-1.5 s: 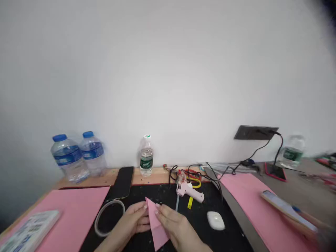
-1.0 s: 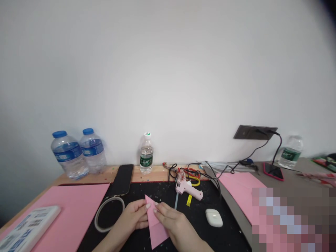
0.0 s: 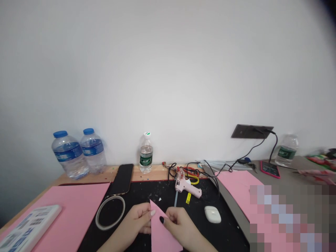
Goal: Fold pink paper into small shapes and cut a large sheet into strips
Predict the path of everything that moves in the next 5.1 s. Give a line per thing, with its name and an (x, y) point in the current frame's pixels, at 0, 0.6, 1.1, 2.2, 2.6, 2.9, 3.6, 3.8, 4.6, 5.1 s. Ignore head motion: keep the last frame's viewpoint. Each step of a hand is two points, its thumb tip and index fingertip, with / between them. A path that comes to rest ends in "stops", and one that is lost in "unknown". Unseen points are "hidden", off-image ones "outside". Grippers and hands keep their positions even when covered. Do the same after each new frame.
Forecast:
folded pink paper triangle: (162, 231) (161, 236) (161, 238) (163, 240) (168, 246) outside outside (164, 247) (164, 244) (169, 234)
left hand: (158, 210)/(162, 216) (156, 206)/(153, 212) (157, 206)/(154, 211) (156, 209)/(151, 215) (155, 223)/(153, 224) (155, 242)/outside (156, 243)/outside (152, 237)/(150, 249) (157, 229)/(154, 241) (151, 214)/(148, 224)
right hand: (163, 219)/(171, 227) (163, 228)/(170, 230) (161, 229)/(170, 232) (164, 231)/(172, 233) (165, 239)/(172, 240) outside/(171, 251) (167, 240)/(162, 249) (173, 233)/(170, 240) (172, 227)/(168, 235) (177, 217)/(176, 224)

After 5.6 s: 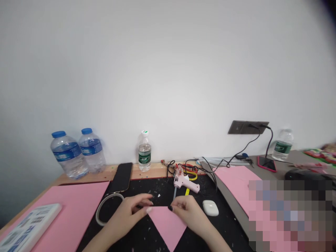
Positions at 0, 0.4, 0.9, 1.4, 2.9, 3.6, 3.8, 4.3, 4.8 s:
folded pink paper triangle: (168, 224) (164, 197) (160, 211) (162, 206) (161, 207) (161, 212) (161, 214) (164, 224) (165, 229)
left hand: (150, 207)/(154, 197) (151, 200)/(151, 204) (154, 204)/(149, 192) (153, 205)/(155, 198) (154, 210)/(158, 202) (156, 211)/(160, 215) (155, 213)/(160, 209) (158, 215)/(159, 219) (159, 218)/(160, 224)
right hand: (175, 209)/(173, 216) (168, 202)/(169, 197) (167, 205)/(170, 194) (169, 207)/(165, 199) (164, 209)/(162, 201) (168, 211)/(163, 209) (167, 213)/(164, 209) (163, 214)/(163, 215) (163, 218)/(163, 219)

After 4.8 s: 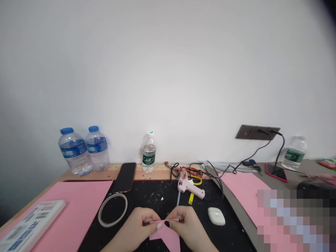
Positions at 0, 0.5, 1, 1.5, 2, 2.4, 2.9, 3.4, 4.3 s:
folded pink paper triangle: (167, 235) (166, 241) (163, 223) (167, 233) (173, 222) (173, 224) (166, 216) (166, 212) (165, 212)
left hand: (162, 223)/(162, 229) (161, 229)/(160, 237) (155, 211)/(154, 221) (160, 219)/(158, 231) (157, 218)/(161, 203) (161, 227)/(165, 220) (158, 213)/(160, 221) (158, 213)/(161, 211) (157, 211)/(161, 214)
right hand: (166, 222)/(166, 224) (168, 230)/(164, 231) (180, 203)/(180, 205) (173, 219)/(171, 227) (174, 209)/(175, 215) (173, 205)/(168, 215) (179, 200)/(171, 211) (172, 212)/(170, 209) (173, 210)/(170, 212)

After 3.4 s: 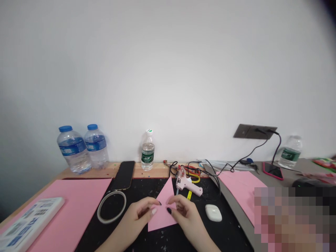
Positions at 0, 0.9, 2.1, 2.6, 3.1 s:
folded pink paper triangle: (164, 209) (164, 209) (175, 222) (166, 235) (163, 217)
left hand: (156, 210)/(160, 208) (155, 208)/(159, 211) (153, 203)/(156, 202) (158, 219)/(158, 231) (155, 207)/(157, 209)
right hand: (170, 209)/(169, 206) (171, 207)/(168, 209) (174, 209)/(178, 215) (172, 223)/(167, 226) (173, 225)/(167, 198)

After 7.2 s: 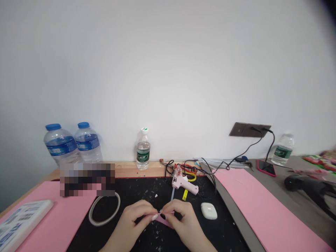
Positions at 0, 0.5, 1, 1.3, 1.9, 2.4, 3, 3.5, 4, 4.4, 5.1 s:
folded pink paper triangle: (163, 220) (161, 219) (160, 227) (171, 213) (167, 225) (161, 216) (157, 207) (158, 233) (158, 239) (158, 245) (156, 249)
left hand: (156, 213)/(159, 219) (149, 211)/(155, 217) (156, 215)/(157, 226) (146, 200)/(149, 200) (157, 233)/(161, 220) (158, 221)/(159, 214) (156, 209)/(158, 218) (151, 218)/(154, 204) (155, 229)/(156, 228) (158, 228)/(153, 240) (158, 234)/(149, 243)
right hand: (165, 214)/(161, 218) (171, 211)/(162, 213) (165, 216)/(161, 226) (175, 201)/(172, 209) (170, 200)/(163, 203) (164, 220)/(163, 200) (165, 203)/(167, 204) (166, 211)/(165, 220) (165, 216)/(165, 227) (164, 222)/(170, 232) (163, 228)/(164, 234)

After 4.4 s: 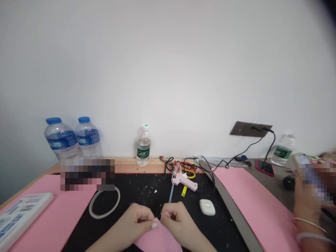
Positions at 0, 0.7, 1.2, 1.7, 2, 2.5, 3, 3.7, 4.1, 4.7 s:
folded pink paper triangle: (157, 239) (155, 243) (156, 240) (157, 230) (158, 225) (158, 211) (155, 212) (142, 199) (134, 196) (133, 195)
pink paper strip: hidden hidden hidden hidden hidden hidden hidden (162, 200) (170, 193) (146, 212)
left hand: (158, 223)/(152, 234) (157, 228)/(148, 237) (157, 223)/(142, 229) (156, 218)/(151, 225) (157, 217)/(149, 225) (155, 199)/(154, 205) (155, 199)/(151, 226) (150, 193)/(147, 222) (151, 194)/(148, 214) (152, 201)/(140, 227)
right hand: (163, 218)/(169, 226) (162, 223)/(163, 229) (162, 218)/(165, 223) (160, 209)/(168, 216) (163, 205)/(169, 214) (167, 197)/(170, 207) (164, 196)/(166, 209) (163, 195)/(165, 206) (171, 190)/(173, 201) (163, 201)/(160, 187)

